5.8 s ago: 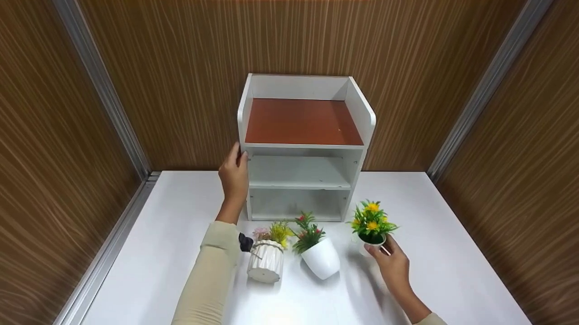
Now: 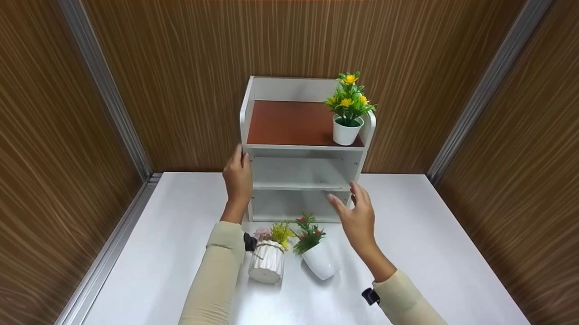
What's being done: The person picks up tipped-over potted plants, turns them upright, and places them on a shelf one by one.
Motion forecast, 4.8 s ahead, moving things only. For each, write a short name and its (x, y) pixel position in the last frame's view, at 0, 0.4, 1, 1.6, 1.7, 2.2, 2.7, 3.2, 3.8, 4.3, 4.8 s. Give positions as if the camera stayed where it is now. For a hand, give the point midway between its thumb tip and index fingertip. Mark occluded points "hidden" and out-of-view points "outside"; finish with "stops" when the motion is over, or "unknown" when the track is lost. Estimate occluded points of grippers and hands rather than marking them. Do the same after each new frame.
pink flower plant in round white pot: (315, 248) (315, 248) (315, 248) (316, 248) (316, 248) (318, 246) (320, 238) (323, 243) (326, 246) (326, 242) (324, 240)

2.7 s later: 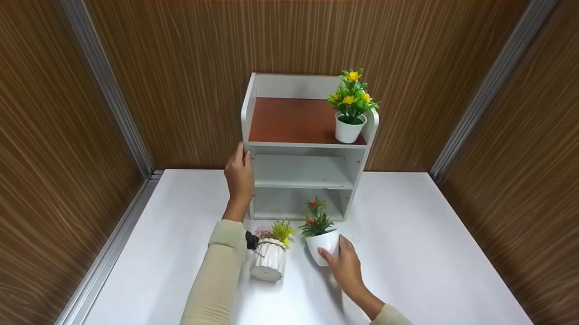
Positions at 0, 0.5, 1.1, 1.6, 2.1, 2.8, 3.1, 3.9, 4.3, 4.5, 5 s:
right hand: (332, 240) (337, 246) (342, 253) (340, 248) (338, 246) (337, 249) (338, 248) (339, 245) (339, 244) (339, 244) (342, 234)

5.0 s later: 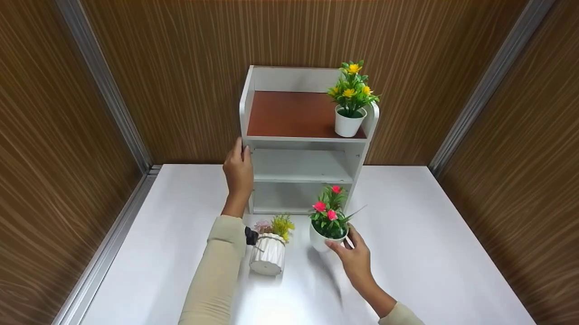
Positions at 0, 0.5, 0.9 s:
pink flower plant in round white pot: (329, 224) (330, 208) (330, 196)
right hand: (342, 229) (342, 214) (344, 203)

